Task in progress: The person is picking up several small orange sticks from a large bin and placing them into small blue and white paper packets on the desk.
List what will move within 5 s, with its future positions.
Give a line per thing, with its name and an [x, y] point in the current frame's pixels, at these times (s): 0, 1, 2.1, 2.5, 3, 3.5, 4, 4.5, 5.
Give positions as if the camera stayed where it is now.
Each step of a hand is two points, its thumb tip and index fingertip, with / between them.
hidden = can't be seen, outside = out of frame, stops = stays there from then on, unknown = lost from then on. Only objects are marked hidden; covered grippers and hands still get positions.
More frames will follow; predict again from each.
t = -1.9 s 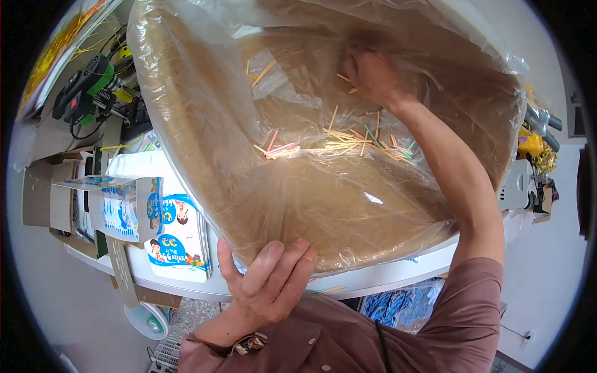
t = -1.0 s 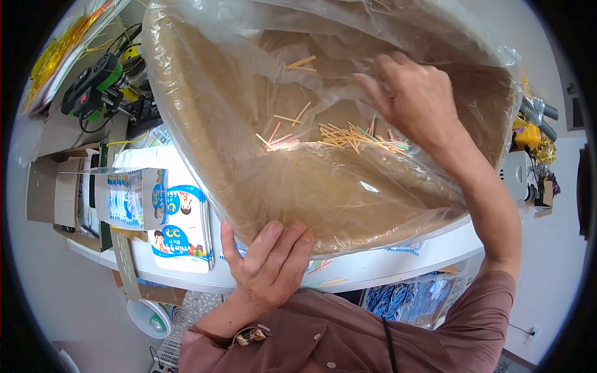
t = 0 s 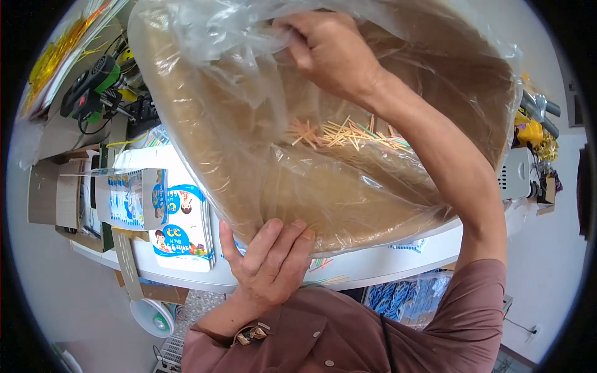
large plastic-lined cardboard box: [331, 119] [335, 118] [342, 110] [341, 110] [340, 109] [346, 99] [347, 115] stops
clear plastic liner: [280, 65] [293, 66] [308, 73] stops
bunch of small orange sticks: hidden hidden hidden hidden [378, 135] [415, 81] [435, 221] [368, 240] [377, 238]
left hand: [304, 247]/[307, 238] [299, 249]/[306, 237] [307, 240]/[309, 227] [310, 235]/[313, 223] [309, 235]/[311, 221] [315, 219]/[315, 197] [386, 294]/[369, 256] [347, 257]/[351, 249] [344, 252]/[341, 248]
right hand: [297, 26]/[293, 20] [325, 58]/[322, 42] [400, 145]/[404, 142] [395, 119]/[397, 116] [386, 142]/[385, 130] [413, 83]/[409, 91] [433, 226]/[415, 229] [367, 236]/[355, 235] [376, 237]/[369, 231]

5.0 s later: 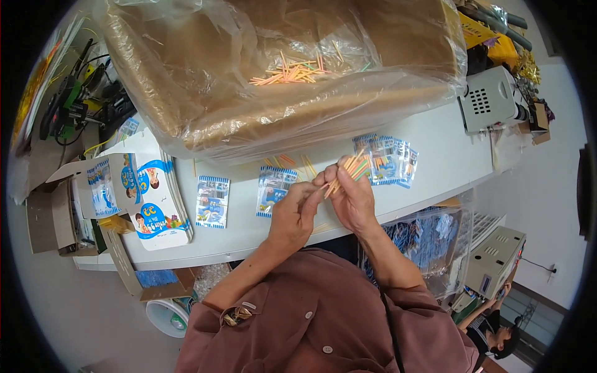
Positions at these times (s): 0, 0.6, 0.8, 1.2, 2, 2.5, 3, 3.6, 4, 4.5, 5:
bunch of small orange sticks: [349, 173] [343, 182] [340, 183] [346, 179] [348, 173] [352, 184] [332, 195] [313, 200] hidden hidden hidden
blue and white packet: [274, 190] [274, 190] [274, 190] [280, 191] [260, 182] [297, 215] [316, 223] [309, 213] [298, 218] [362, 173] [370, 158]
left hand: [317, 195]/[315, 191] [319, 189]/[319, 171] [336, 191]/[341, 171] [272, 197]/[248, 187] [250, 193]/[248, 184] [293, 217]/[286, 228] [311, 224]/[294, 235] [310, 214]/[312, 211] [301, 213]/[305, 205] [271, 196]/[252, 180] [272, 191]/[256, 187]
right hand: [346, 170]/[337, 165] [336, 179]/[334, 174] [332, 179]/[330, 171] [339, 177]/[335, 173] [353, 164]/[348, 160] [368, 170]/[359, 163] [338, 188]/[330, 178] [320, 187]/[304, 189] [299, 230]/[286, 195] [367, 172]/[368, 167] [383, 148]/[395, 141]

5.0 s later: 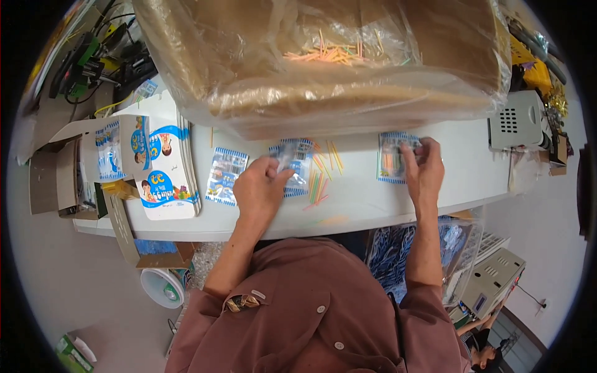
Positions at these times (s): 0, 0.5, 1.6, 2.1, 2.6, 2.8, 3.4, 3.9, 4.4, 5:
large plastic-lined cardboard box: [326, 45] [326, 45] [320, 31] [327, 44] stops
bunch of small orange sticks: hidden [316, 40] outside [367, 210] [361, 162] [360, 155] [352, 151] [366, 154] [357, 158] [347, 158]
blue and white packet: [295, 166] [295, 166] [295, 166] [295, 166] [295, 166] [292, 170] [294, 171] [282, 171] [296, 167] [352, 193]
left hand: [289, 175]/[273, 169] [254, 175]/[214, 152] [272, 140]/[249, 118] [346, 207]/[327, 144] [303, 170]/[287, 155] [284, 172]/[262, 162] [283, 169]/[276, 167] [263, 165]/[271, 163] [294, 168]/[297, 165] [343, 191]/[343, 194]
right hand: [409, 148]/[422, 143] [408, 33]/[397, 20] outside/[354, 8] [372, 223]/[358, 236] [344, 167]/[338, 169] [351, 154]/[350, 149] [342, 151]/[342, 140] [383, 133]/[366, 123] [371, 135]/[354, 129] [365, 143]/[352, 149]

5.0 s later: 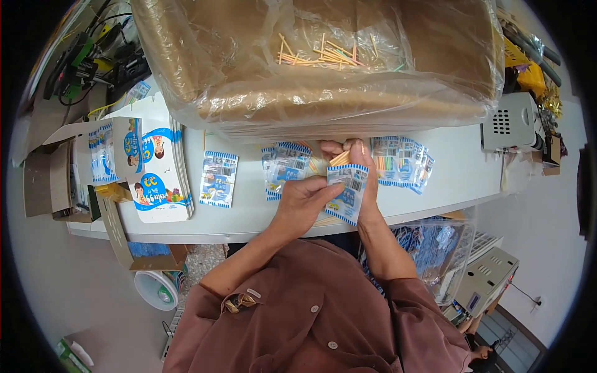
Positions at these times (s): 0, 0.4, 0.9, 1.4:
bunch of small orange sticks: [341, 159] [374, 154] [379, 180] [360, 182]
blue and white packet: [346, 193] [316, 179] [326, 200] [337, 211]
left hand: [337, 191]/[337, 194] [311, 181]/[311, 186] [316, 196]/[308, 206] [325, 207]/[326, 206]
right hand: [359, 144]/[346, 149] [396, 138]/[380, 125] [404, 163]/[387, 159] [388, 162]/[367, 162]

